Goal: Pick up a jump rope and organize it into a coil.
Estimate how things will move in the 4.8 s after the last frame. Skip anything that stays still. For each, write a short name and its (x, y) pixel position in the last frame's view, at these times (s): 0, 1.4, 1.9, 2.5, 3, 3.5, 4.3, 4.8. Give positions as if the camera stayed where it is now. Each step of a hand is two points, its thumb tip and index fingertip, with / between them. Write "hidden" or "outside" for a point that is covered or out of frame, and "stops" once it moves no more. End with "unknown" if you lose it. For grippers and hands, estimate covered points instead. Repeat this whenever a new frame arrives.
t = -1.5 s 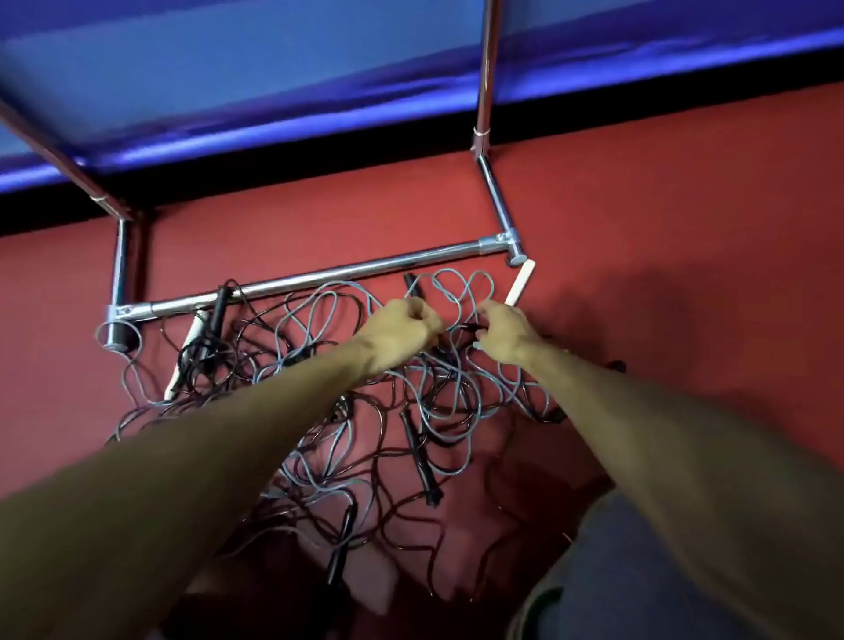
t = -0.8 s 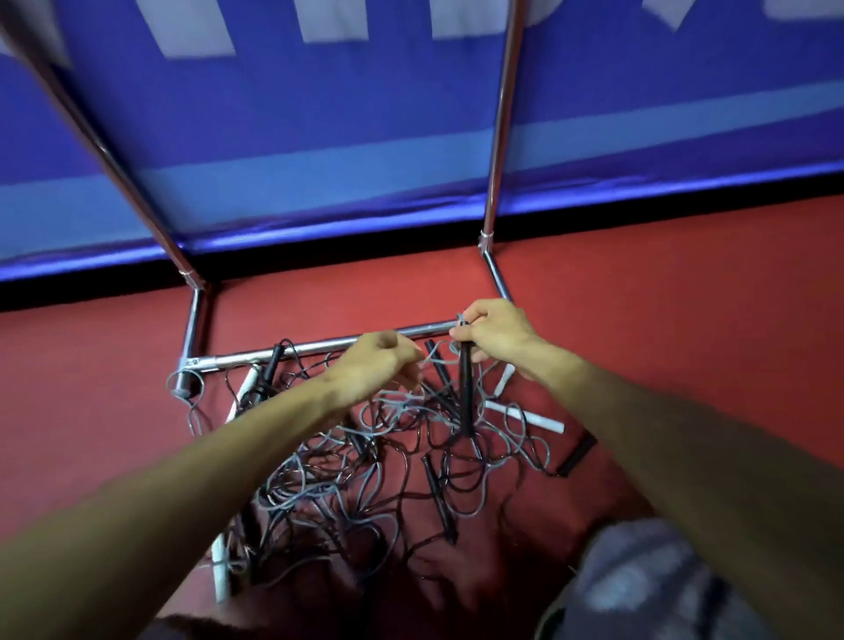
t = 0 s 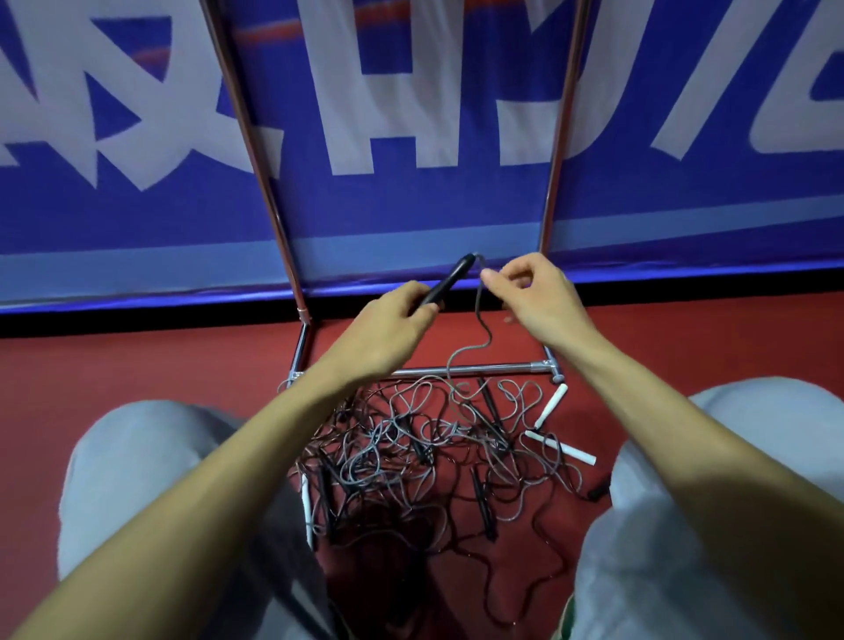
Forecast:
gray jump rope with black handles: (442, 288) (444, 344) (402, 315) (363, 316) (451, 362) (421, 345) (380, 308) (371, 322)
left hand: (434, 302)/(442, 305) (480, 331)/(487, 313) (420, 275)/(433, 280) (385, 276)/(387, 271) (480, 367)/(494, 331) (463, 329)/(470, 327) (389, 253)/(396, 257) (400, 293)/(408, 282)
right hand: (480, 276)/(498, 279) (524, 263)/(515, 263) (462, 313)/(441, 328) (498, 277)/(490, 279) (566, 216)/(564, 214) (514, 274)/(500, 283) (408, 383)/(404, 358) (459, 307)/(460, 322)

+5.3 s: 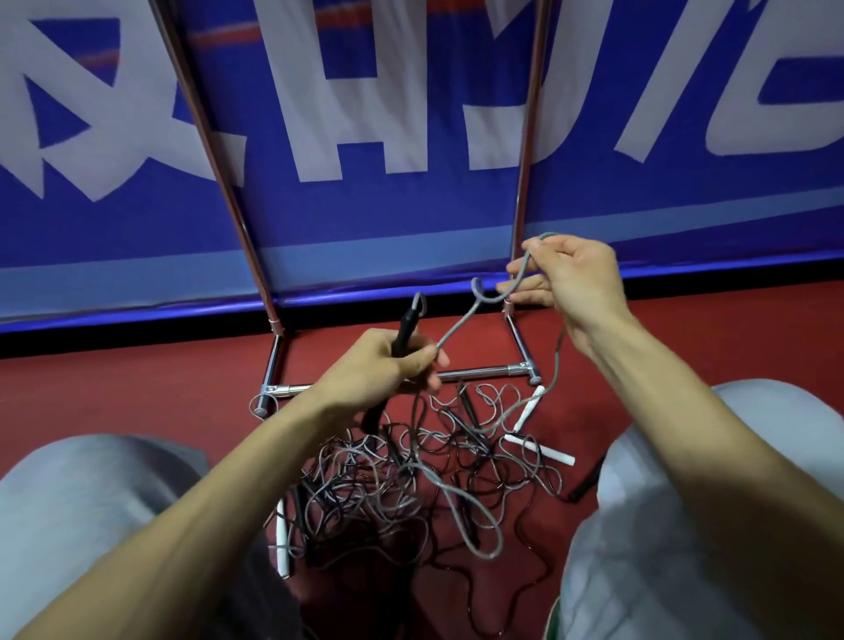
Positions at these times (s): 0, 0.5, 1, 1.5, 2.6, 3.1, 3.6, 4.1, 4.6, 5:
gray jump rope with black handles: (393, 367) (381, 372) (336, 331) (307, 317) (370, 355) (350, 352) (356, 363) (347, 330) (301, 308) (340, 348)
left hand: (433, 351)/(445, 368) (424, 343)/(430, 354) (348, 277)/(360, 282) (301, 273)/(317, 267) (398, 350)/(400, 365) (360, 360)/(368, 371) (392, 338)/(399, 353) (360, 279)/(375, 278) (301, 256)/(311, 252) (370, 315)/(367, 295)
right hand: (531, 241)/(521, 252) (512, 277)/(507, 275) (406, 343)/(398, 391) (425, 375)/(423, 383) (496, 263)/(506, 295) (509, 259)/(505, 283) (526, 273)/(512, 287) (411, 329)/(395, 359) (428, 361)/(404, 361) (430, 330)/(418, 322)

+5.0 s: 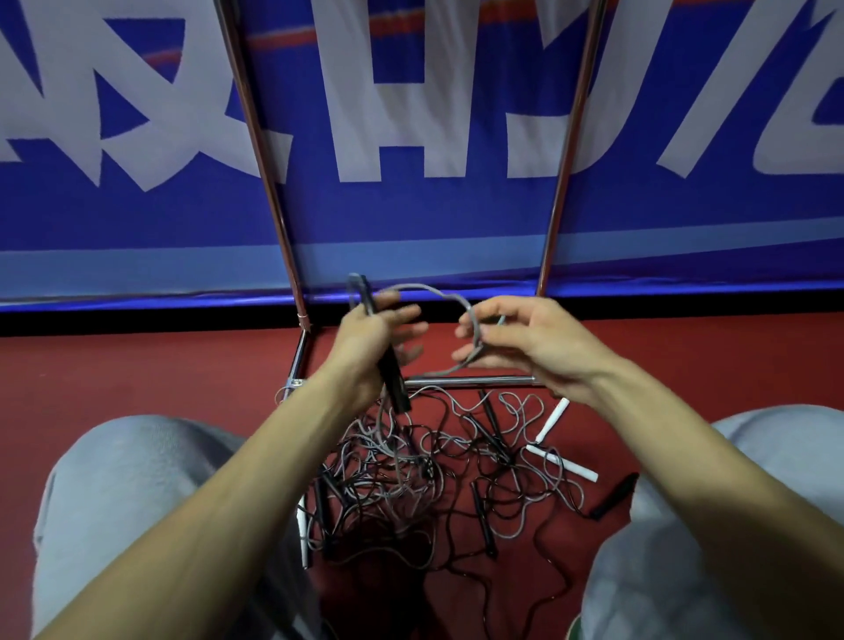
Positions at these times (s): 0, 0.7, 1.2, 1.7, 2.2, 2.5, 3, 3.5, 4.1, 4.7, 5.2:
gray jump rope with black handles: (382, 347) (415, 374) (392, 326) (377, 326) (454, 393) (437, 371) (379, 307) (368, 319) (435, 370) (386, 335) (432, 375)
left hand: (412, 317)/(409, 297) (456, 371)/(456, 385) (410, 274)/(421, 285) (400, 280)/(404, 274) (503, 394)/(524, 381) (485, 352)/(493, 350) (397, 259)/(395, 246) (386, 280)/(392, 269) (479, 345)/(489, 348) (405, 285)/(413, 285) (451, 326)/(463, 329)
right hand: (474, 335)/(463, 326) (557, 287)/(564, 274) (469, 384)/(439, 371) (479, 343)/(477, 356) (552, 259)/(550, 262) (532, 270)/(524, 272) (450, 412)/(414, 405) (491, 314)/(476, 312) (556, 263)/(550, 269) (461, 352)/(458, 353) (510, 313)/(509, 318)

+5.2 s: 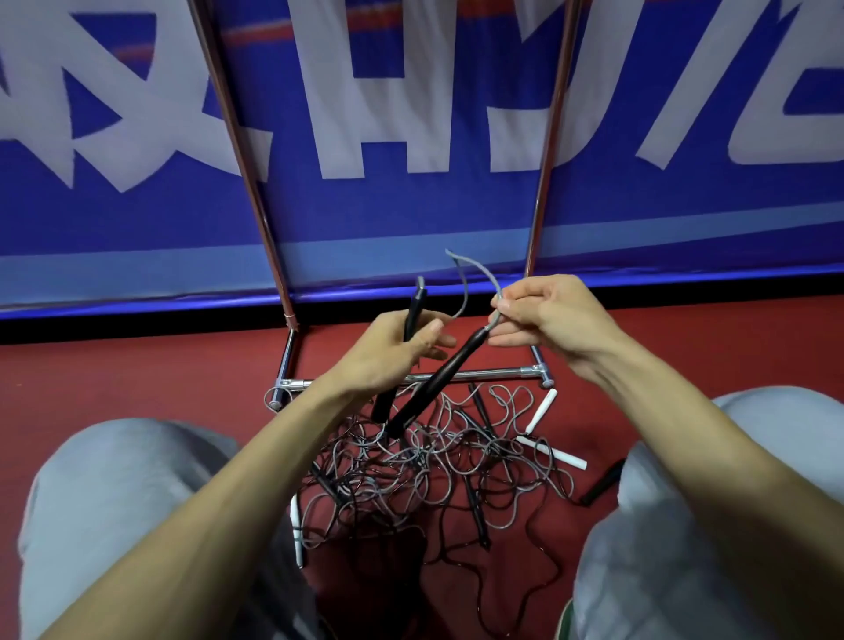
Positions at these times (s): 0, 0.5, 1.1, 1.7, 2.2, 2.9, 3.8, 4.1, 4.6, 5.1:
gray jump rope with black handles: (419, 369) (410, 363) (408, 364) (430, 338) (439, 325) (307, 257) (448, 371) (470, 356) (382, 279) (421, 342)
left hand: (438, 320)/(450, 323) (442, 364)/(422, 377) (430, 367)/(411, 374) (453, 346)/(436, 350) (443, 329)/(428, 341) (327, 231)/(337, 268) (453, 325)/(411, 371) (481, 339)/(437, 381) (353, 273)/(383, 275) (401, 321)/(377, 352)
right hand: (495, 306)/(494, 310) (476, 314)/(479, 324) (460, 298)/(473, 360) (488, 272)/(509, 305) (518, 251)/(534, 294) (391, 370)/(422, 397) (486, 294)/(550, 313) (485, 290)/(530, 315) (427, 351)/(433, 373) (450, 319)/(446, 323)

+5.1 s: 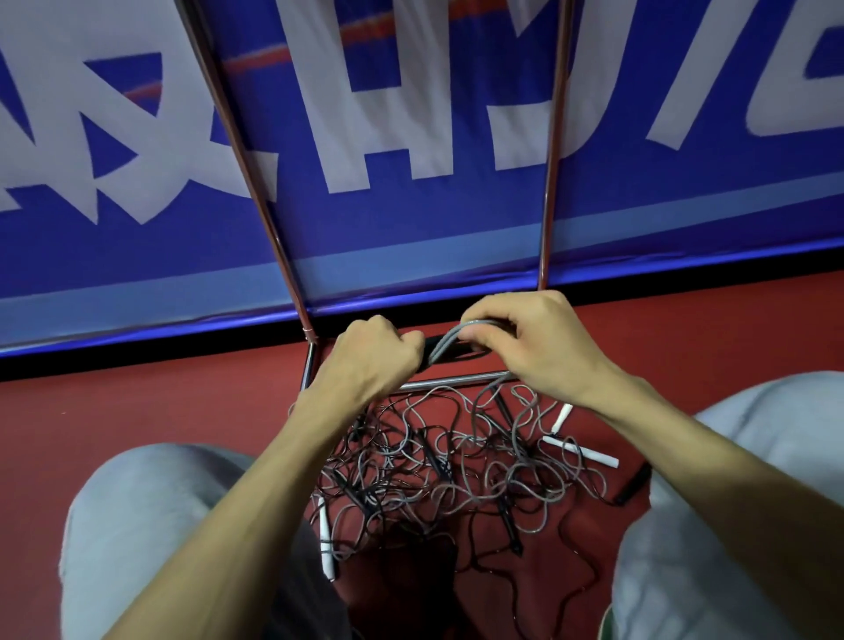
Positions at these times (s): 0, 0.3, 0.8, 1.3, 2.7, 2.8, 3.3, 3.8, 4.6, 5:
gray jump rope with black handles: (433, 351) (457, 370) (478, 360) (446, 276) (491, 313) (459, 277) (433, 307) (498, 402) (490, 302) (455, 292)
left hand: (412, 331)/(390, 364) (446, 330)/(438, 368) (487, 387)/(479, 343) (426, 298)/(446, 250) (485, 349)/(485, 330) (453, 300)/(436, 269) (442, 324)/(420, 318) (471, 428)/(474, 406) (476, 311)/(472, 333) (443, 292)/(444, 259)
right hand: (460, 326)/(456, 330) (472, 319)/(488, 328) (485, 312)/(511, 338) (486, 296)/(478, 324) (511, 293)/(528, 319) (490, 299)/(517, 331) (509, 398)/(502, 388) (502, 354)/(501, 347) (490, 314)/(509, 361) (490, 359)/(520, 389)

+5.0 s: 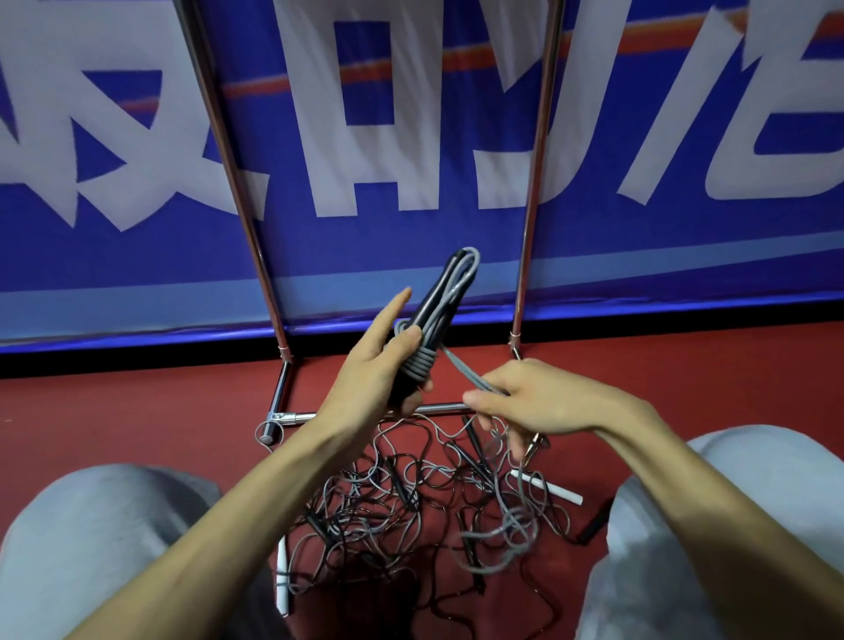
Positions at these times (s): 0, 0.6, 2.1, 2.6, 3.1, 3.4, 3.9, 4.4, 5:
gray jump rope with black handles: (430, 327) (430, 409) (404, 367) (450, 447) (427, 362) (382, 326) (374, 351) (432, 432) (401, 333)
left hand: (418, 326)/(422, 295) (423, 432)/(418, 399) (418, 383)/(390, 360) (476, 479)/(453, 435) (421, 374)/(435, 359) (370, 323)/(386, 331) (386, 361)/(362, 345) (453, 471)/(427, 420) (408, 326)/(404, 288)
right hand: (459, 394)/(486, 425) (467, 377)/(469, 380) (471, 413)/(465, 397) (457, 389)/(510, 380) (445, 387)/(477, 403) (435, 460)/(460, 445) (470, 431)/(456, 434) (478, 336)/(476, 344) (448, 372)/(470, 402)

